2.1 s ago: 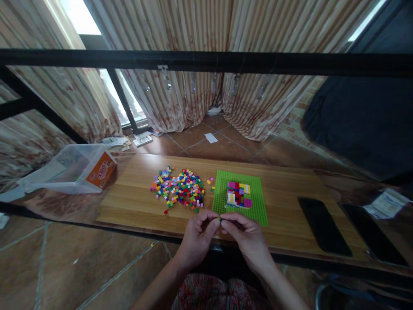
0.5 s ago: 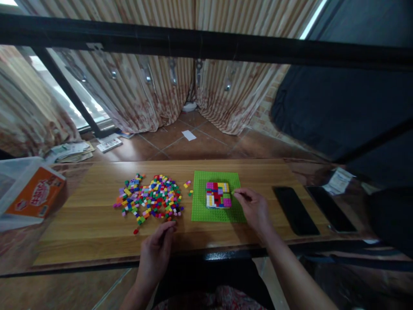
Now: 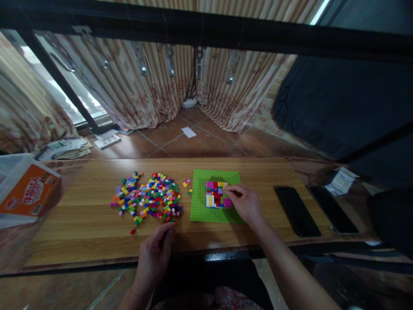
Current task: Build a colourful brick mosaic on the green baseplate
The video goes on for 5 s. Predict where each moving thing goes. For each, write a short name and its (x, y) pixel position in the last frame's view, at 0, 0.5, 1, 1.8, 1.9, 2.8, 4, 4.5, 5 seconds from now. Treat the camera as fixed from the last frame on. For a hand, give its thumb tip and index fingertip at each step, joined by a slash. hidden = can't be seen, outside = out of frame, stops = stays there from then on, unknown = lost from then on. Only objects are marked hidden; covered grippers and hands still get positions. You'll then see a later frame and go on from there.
right hand: (227, 191)/(224, 193) (227, 192)/(224, 193) (227, 191)/(225, 192) (232, 187)/(231, 186) (231, 187)/(230, 186) (235, 188)/(235, 187) (182, 199)/(175, 200) (179, 200)/(176, 200) (183, 199)/(177, 201)

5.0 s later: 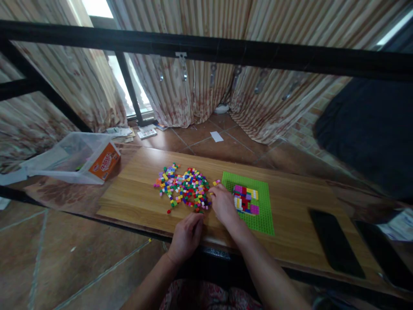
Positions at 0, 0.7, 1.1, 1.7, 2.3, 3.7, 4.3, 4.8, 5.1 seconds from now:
small lime green brick: hidden hidden hidden hidden (196, 199) (263, 213) (252, 198) (246, 196) (246, 197)
left hand: (202, 222)/(206, 221) (202, 224)/(206, 225) (201, 224)/(206, 225) (202, 230)/(203, 236) (190, 226)/(196, 222) (182, 205)/(182, 200) stops
right hand: (213, 195)/(207, 195) (198, 200)/(192, 201) (201, 195)/(197, 198) (176, 208)/(174, 206) (196, 201)/(192, 201) (267, 214)/(262, 209) (256, 202)/(248, 197) (252, 201)/(243, 200) (252, 200)/(244, 198)

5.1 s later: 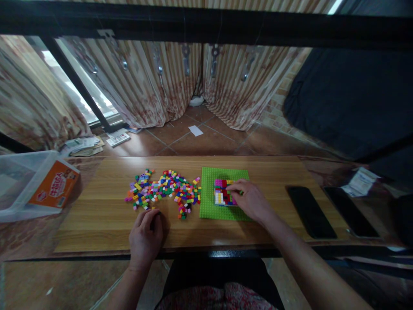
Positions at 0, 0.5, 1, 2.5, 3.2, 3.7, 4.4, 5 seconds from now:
right hand: (232, 193)/(225, 192) (237, 186)/(241, 180) (231, 194)/(229, 191) (229, 184)/(229, 181) (226, 183)/(225, 180) (198, 200)/(194, 198) (159, 205)/(158, 204) (163, 208)/(161, 210)

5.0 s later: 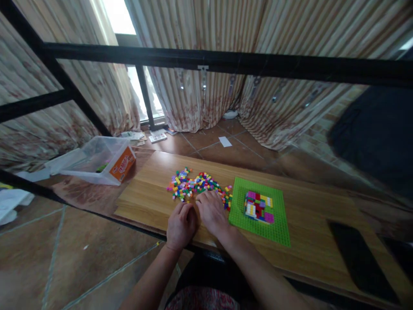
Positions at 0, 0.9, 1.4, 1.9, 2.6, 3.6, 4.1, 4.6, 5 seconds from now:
small green brick: (196, 200) (256, 200) (261, 202) stops
right hand: (199, 202)/(197, 204) (259, 203)/(255, 205) (269, 199)/(265, 196) (260, 195)/(262, 190) unknown

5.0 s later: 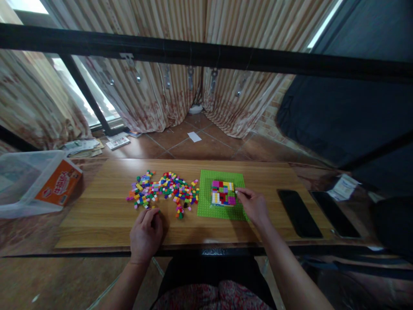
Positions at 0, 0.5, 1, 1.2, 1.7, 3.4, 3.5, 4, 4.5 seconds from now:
right hand: (238, 192)/(234, 190) (233, 191)/(232, 191) (232, 188)/(233, 188) (231, 188)/(232, 188) (251, 198)/(246, 199) (246, 224)/(242, 221) (241, 228)/(237, 224) (201, 207)/(196, 198) (195, 202)/(193, 200)

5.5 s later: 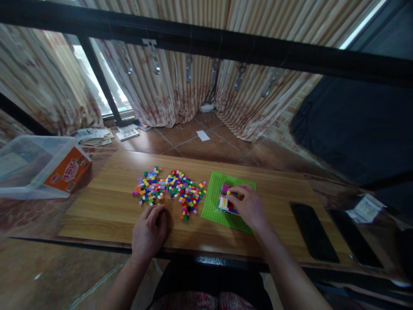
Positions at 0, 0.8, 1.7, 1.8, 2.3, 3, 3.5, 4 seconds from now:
right hand: (230, 193)/(229, 192) (228, 195)/(228, 196) (224, 191)/(225, 194) (227, 193)/(229, 196) (228, 190)/(232, 191) (228, 193)/(229, 191) (218, 195)/(216, 198) (184, 202)/(183, 206)

